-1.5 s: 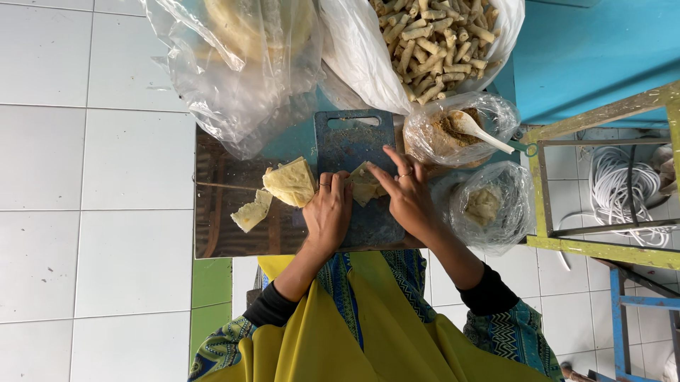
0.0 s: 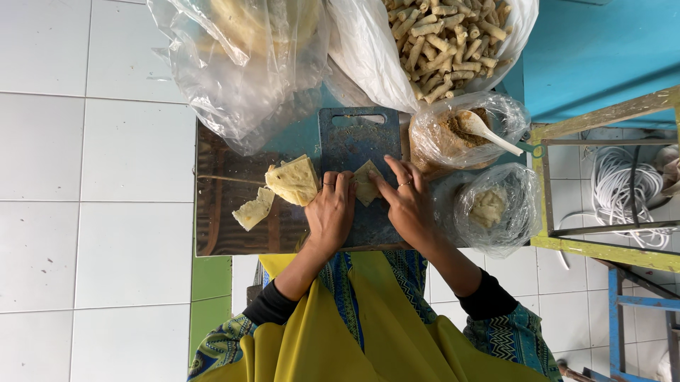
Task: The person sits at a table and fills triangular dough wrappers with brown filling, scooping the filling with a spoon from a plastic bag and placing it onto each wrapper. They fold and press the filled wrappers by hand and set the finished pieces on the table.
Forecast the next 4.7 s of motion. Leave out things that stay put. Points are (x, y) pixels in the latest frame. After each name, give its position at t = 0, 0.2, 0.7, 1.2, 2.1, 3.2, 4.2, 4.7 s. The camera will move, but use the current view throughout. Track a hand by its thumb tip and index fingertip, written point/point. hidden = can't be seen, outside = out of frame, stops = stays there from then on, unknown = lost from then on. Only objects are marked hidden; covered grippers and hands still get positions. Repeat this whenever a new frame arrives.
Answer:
white plastic spoon: (484, 131) (484, 131) (478, 128) (487, 134) (382, 186) (488, 136) stops
left hand: (353, 182)/(348, 177) (352, 183)/(348, 175) (351, 181)/(343, 181) (335, 184)/(335, 175) (350, 189)/(344, 170) (344, 194)/(349, 177) (347, 201)/(370, 190) (349, 200)/(368, 192)
right hand: (395, 188)/(374, 176) (422, 187)/(404, 175) (497, 148)/(498, 144) (505, 146)/(504, 145) (403, 200)/(404, 194) (376, 194)/(387, 191) (383, 188)/(394, 173) (381, 191)/(381, 180)

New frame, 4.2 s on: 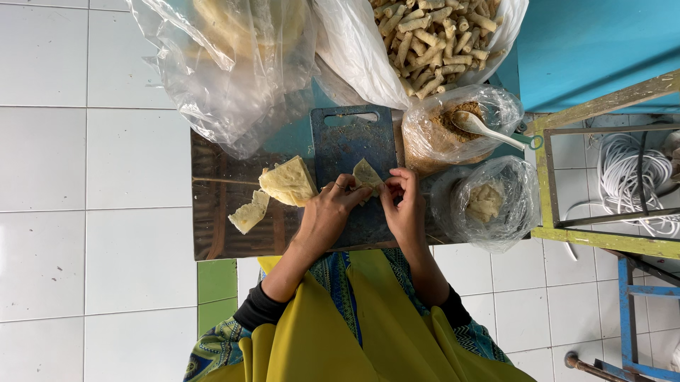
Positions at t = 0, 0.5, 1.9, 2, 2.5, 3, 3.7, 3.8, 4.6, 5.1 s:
triangular dough wrapper: (365, 178) (362, 177) (361, 175) (361, 175) (360, 171) (362, 168) (362, 159) (364, 159) hidden hidden
left hand: (346, 200)/(368, 188) (347, 199)/(366, 191) (347, 192)/(351, 184) (349, 188)/(351, 183) (350, 178)/(350, 176) (353, 166)/(349, 166) (348, 174)/(354, 143) (347, 171)/(356, 141) (279, 192)/(270, 159) (296, 189)/(277, 157)
right hand: (382, 186)/(392, 170) (379, 189)/(379, 178) (372, 193)/(367, 180) (367, 190)/(366, 180) (373, 180)/(370, 170) (370, 168)/(374, 161) (379, 170)/(368, 138) (386, 172)/(376, 135) (355, 96)/(371, 89) (309, 174)/(307, 169)

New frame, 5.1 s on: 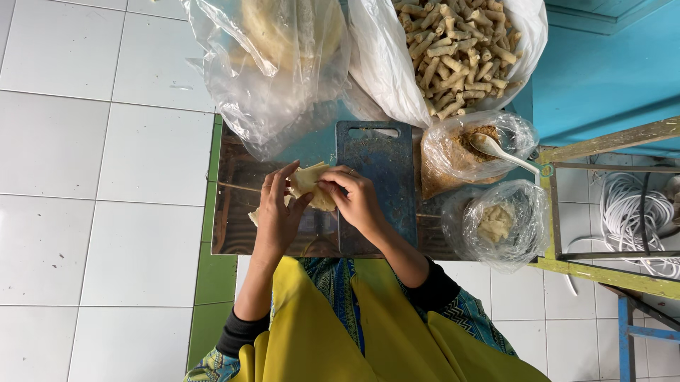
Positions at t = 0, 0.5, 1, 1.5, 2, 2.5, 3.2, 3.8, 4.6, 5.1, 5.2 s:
triangular dough wrapper: (309, 183) (357, 173) (381, 196) (382, 203) (380, 207) (383, 205) (381, 201) (381, 205) (387, 208) stops
left hand: (309, 196)/(295, 163) (307, 190)/(305, 178) (373, 210)/(365, 199) (365, 206)/(367, 201) (360, 203)/(365, 203) (368, 210)/(367, 204) (359, 207)/(356, 191) (368, 212)/(362, 202) (368, 211)/(363, 202) (365, 214)/(360, 210) (364, 213)/(360, 209)
right hand: (323, 183)/(322, 177) (385, 163)/(362, 165) (390, 200)/(387, 198) (390, 208)/(384, 201) (392, 205)/(385, 199) (385, 213)/(388, 202) (378, 229)/(372, 217) (386, 195)/(392, 188) (435, 198)/(432, 191) (499, 240)/(489, 218) (492, 239)/(484, 218)

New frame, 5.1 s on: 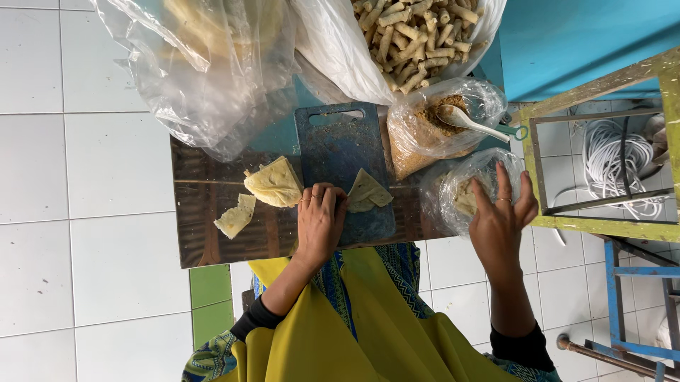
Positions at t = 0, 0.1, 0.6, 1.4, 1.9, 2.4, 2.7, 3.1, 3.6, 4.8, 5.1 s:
right hand: (483, 207)/(471, 186) (476, 207)/(466, 187) (471, 212)/(456, 199) (441, 204)/(434, 196) (386, 188)/(368, 175) (467, 190)/(451, 180) (490, 205)/(478, 185) (480, 207)/(471, 192) (481, 210)/(466, 201) (391, 188)/(364, 171) (400, 183)/(378, 170)

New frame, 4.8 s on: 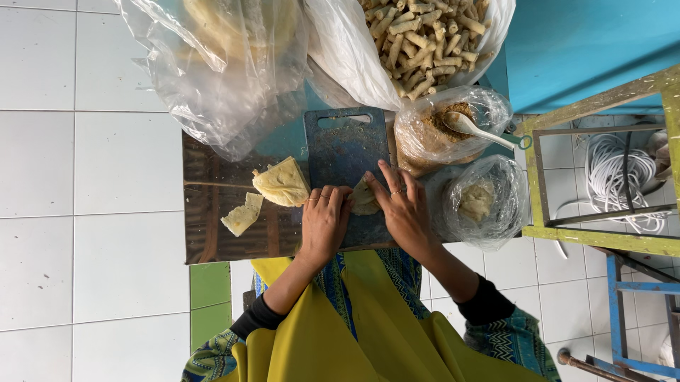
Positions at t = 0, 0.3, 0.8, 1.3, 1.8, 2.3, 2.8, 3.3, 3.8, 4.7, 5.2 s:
left hand: (350, 199)/(348, 192) (349, 200)/(349, 192) (351, 202)/(344, 198) (354, 201)/(346, 199) (353, 201)/(345, 194) (350, 200)/(344, 194) (350, 200)/(345, 194) (348, 200)/(342, 195) (350, 200)/(340, 195) (367, 208)/(348, 185) (365, 211)/(347, 187)
right hand: (394, 194)/(368, 176) (404, 189)/(382, 176) (395, 195)/(370, 178) (395, 200)/(369, 185) (382, 195)/(358, 179) (399, 203)/(377, 189) (383, 206)/(358, 190) (396, 206)/(377, 199) (479, 140)/(484, 134) (481, 132)/(481, 131) (480, 134)/(479, 132)

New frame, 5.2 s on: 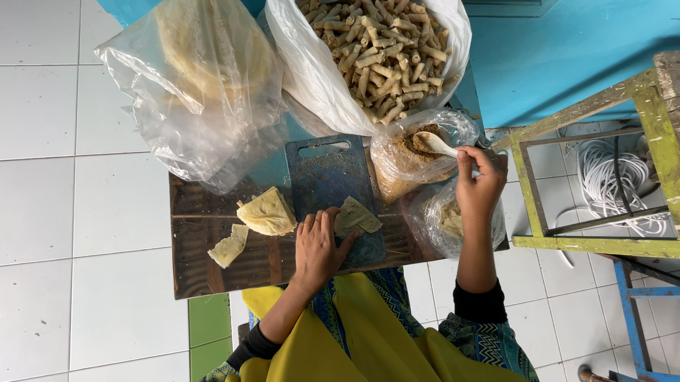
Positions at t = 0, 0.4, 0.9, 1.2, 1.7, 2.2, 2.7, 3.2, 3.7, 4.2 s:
white plastic spoon: (445, 147) (436, 174) (377, 220) (376, 222) (453, 145) stops
left hand: (357, 234)/(337, 211) (356, 236)/(339, 210) (353, 233)/(341, 208) (354, 233)/(342, 208) (351, 233)/(341, 211) (343, 239)/(345, 221) (346, 234)/(348, 227) (348, 225)/(341, 207) (349, 224)/(344, 222) (345, 222)/(344, 220)
right hand: (460, 151)/(459, 149) (456, 181)/(455, 177) (393, 222)/(392, 216) (395, 227)/(395, 222) (473, 165)/(473, 160) (372, 224)/(384, 220) (361, 235)/(363, 223) (360, 218)/(362, 210) (364, 223)/(367, 218) (366, 225)/(365, 217)

